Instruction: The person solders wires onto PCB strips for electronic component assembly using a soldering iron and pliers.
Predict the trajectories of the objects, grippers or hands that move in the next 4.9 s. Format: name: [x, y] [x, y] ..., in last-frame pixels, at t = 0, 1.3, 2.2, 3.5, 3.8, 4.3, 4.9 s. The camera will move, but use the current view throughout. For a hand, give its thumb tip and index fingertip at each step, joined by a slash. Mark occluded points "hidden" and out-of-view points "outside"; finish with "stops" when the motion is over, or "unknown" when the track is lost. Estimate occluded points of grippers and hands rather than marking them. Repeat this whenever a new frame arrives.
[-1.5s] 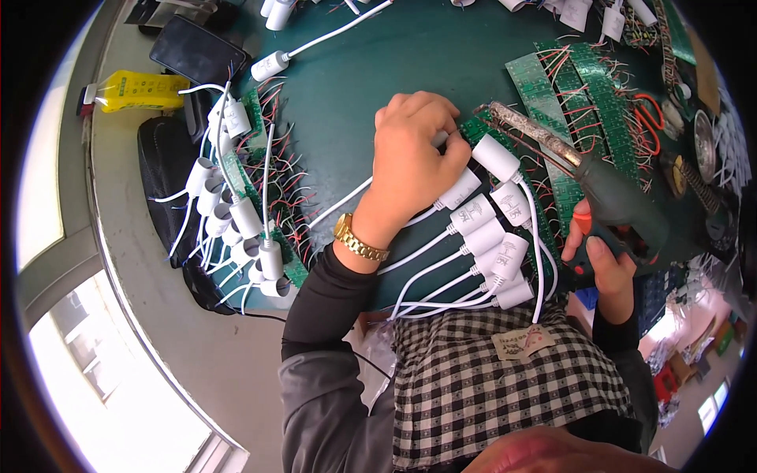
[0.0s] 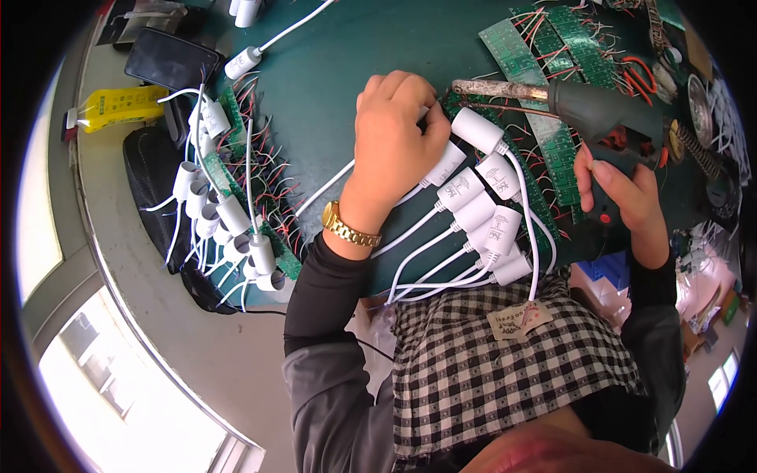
dark green soldering gun: [597, 112] [597, 122] [584, 122] [588, 128] [581, 129] [575, 127] [584, 110]
right hand: [595, 163]/[588, 180] [589, 174]/[575, 154] [578, 179]/[571, 169] [584, 183]/[574, 162] [583, 179]/[574, 159] [575, 183]/[574, 145] [582, 172]/[573, 150]

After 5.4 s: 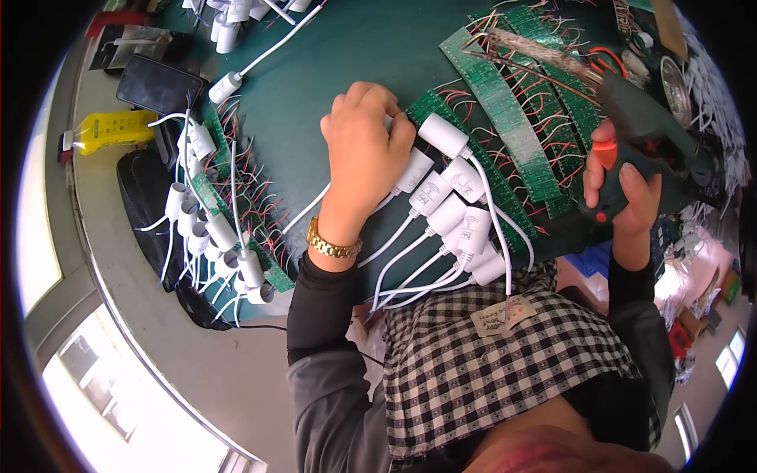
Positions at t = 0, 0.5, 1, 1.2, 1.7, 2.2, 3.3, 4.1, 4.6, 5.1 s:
dark green soldering gun: [636, 118] [657, 185] [562, 143] [546, 141] [547, 124] [550, 108] [680, 221] stops
right hand: [619, 170]/[591, 132] [639, 210]/[621, 171] [554, 193]/[542, 163] [546, 190]/[537, 167] [549, 175]/[541, 161] [552, 174]/[542, 153] [663, 234]/[657, 196] unknown

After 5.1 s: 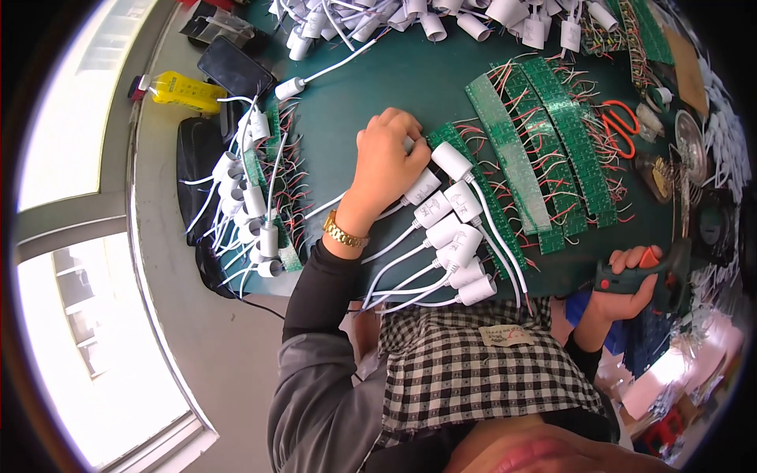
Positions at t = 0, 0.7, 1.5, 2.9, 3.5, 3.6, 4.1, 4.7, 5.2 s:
dark green soldering gun: [672, 272] [671, 273] [673, 268] [659, 249] [662, 262] [661, 265] [670, 251] [667, 247] [666, 256]
green PCB strip with white lamp sockets: [487, 193] [487, 193] [494, 205] [215, 232] [238, 202] stops
green PCB strip with red and white wires: [515, 154] [515, 154] [515, 154] [515, 154] [515, 154] [515, 154] [515, 154] [470, 198] [468, 207]
white lamp socket with cable: [407, 144] [407, 139] [403, 160] hidden hidden hidden hidden hidden hidden
white lamp socket with cable: [290, 89] [290, 89] [290, 89] [290, 89] [290, 89] [290, 89] [290, 89] [290, 89] [336, 140]
left hand: [416, 143]/[416, 138] [416, 134]/[411, 132] [449, 153]/[435, 133] [180, 178]/[194, 136] [219, 88]/[232, 65] [252, 51]/[269, 22] [385, 113]/[407, 93] [450, 212]/[490, 197] [328, 102]/[310, 98]
right hand: [655, 281]/[653, 247] [655, 277]/[654, 244] [655, 267]/[653, 237] [651, 238]/[649, 213] [653, 251]/[651, 226] stops

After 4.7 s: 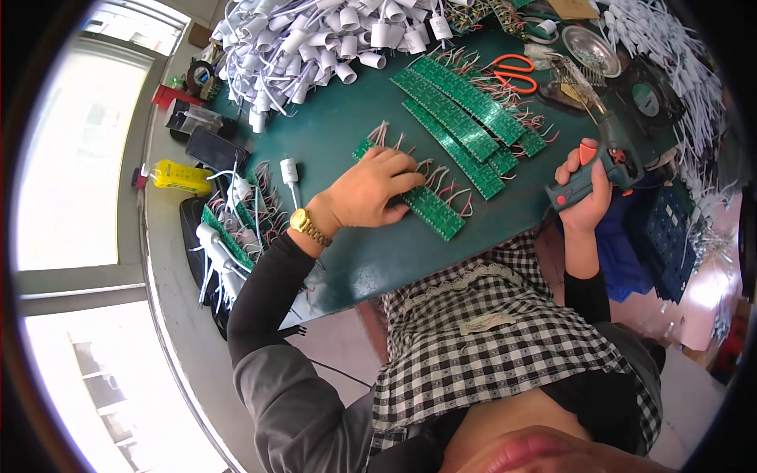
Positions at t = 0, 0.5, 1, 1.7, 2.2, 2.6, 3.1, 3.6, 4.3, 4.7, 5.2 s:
dark green soldering gun: [616, 148] [620, 156] [624, 155] [586, 203] [562, 296] [561, 299] [570, 297] [565, 296] [560, 291] [563, 300] [578, 313]
white lamp socket with cable: [289, 170] [319, 193] [357, 223] [417, 254] [427, 255] stops
left hand: [400, 208]/[425, 181] [293, 157]/[279, 158] [374, 211]/[371, 203] [431, 249]/[428, 242] [438, 254]/[437, 247] stops
right hand: [600, 163]/[584, 142] [604, 162]/[586, 140] [607, 167]/[589, 142] [572, 239]/[557, 202] [539, 326]/[530, 303] [542, 321]/[536, 307] [542, 320]/[539, 301] [538, 321]/[531, 299] [543, 316]/[529, 291] [541, 321]/[534, 307] [546, 326]/[545, 308]

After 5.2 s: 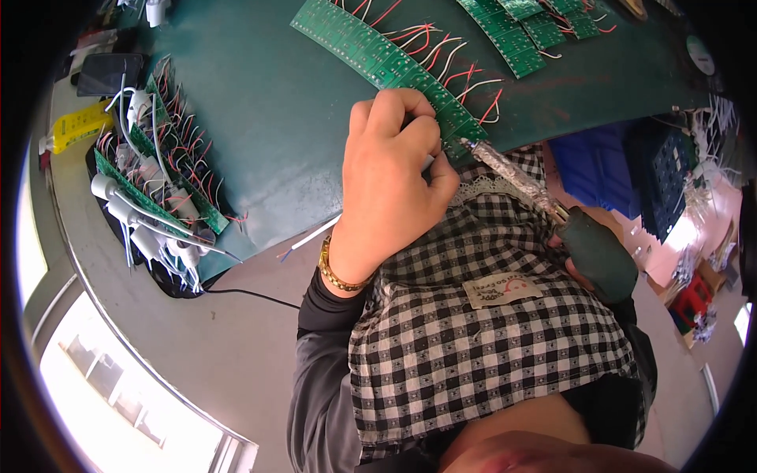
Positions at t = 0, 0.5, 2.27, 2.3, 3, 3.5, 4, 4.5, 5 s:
dark green soldering gun: [595, 248] [607, 247] [598, 188] [596, 187] [573, 189] [589, 198] [594, 199] [608, 177] [588, 199]
white lamp socket with cable: [427, 164] [431, 162] [344, 106] [342, 107] [350, 102] stops
left hand: [428, 156]/[429, 150] [433, 155]/[434, 147] [369, 94]/[361, 90] [370, 92]/[362, 91] [379, 94]/[373, 88] [376, 91]/[370, 87] [379, 94]/[371, 88] stops
right hand: [554, 252]/[558, 232] [573, 253]/[561, 237] [565, 221]/[544, 171] [560, 224]/[540, 172] [543, 209]/[533, 192] [539, 216]/[533, 196] [545, 221]/[533, 190] [570, 208]/[558, 163] [543, 226]/[532, 183]

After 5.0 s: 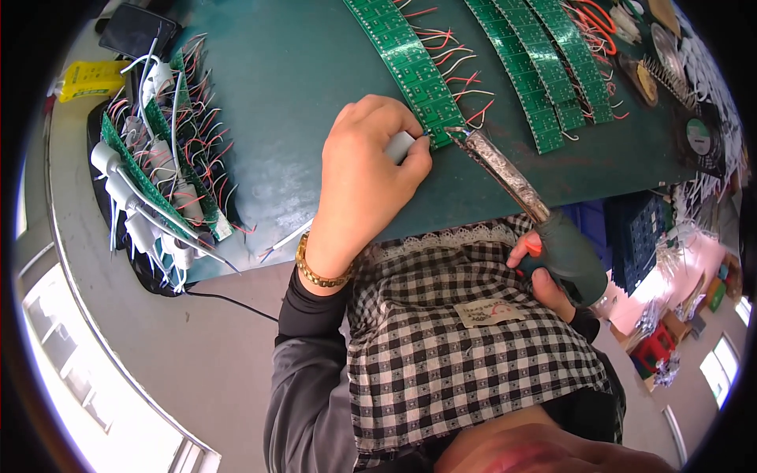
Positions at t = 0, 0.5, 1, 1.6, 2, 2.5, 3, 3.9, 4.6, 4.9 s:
dark green soldering gun: [570, 254] [558, 248] [579, 249] [624, 242] [616, 234] [614, 233] [612, 242] [605, 244] [594, 251] [584, 259]
white lamp socket with cable: [399, 147] [400, 146] [399, 146] [398, 144] [416, 152] [432, 176] stops
white lamp socket with cable: hidden hidden hidden hidden hidden hidden hidden [441, 191] [428, 165] [423, 167]
right hand: [530, 274]/[524, 236] [524, 267]/[515, 241] [542, 273]/[533, 231] [594, 263]/[591, 215] [589, 254]/[586, 216] [589, 248]/[583, 210] [584, 258]/[577, 218] [573, 265]/[570, 224] [559, 275]/[555, 230] [546, 279]/[549, 229]

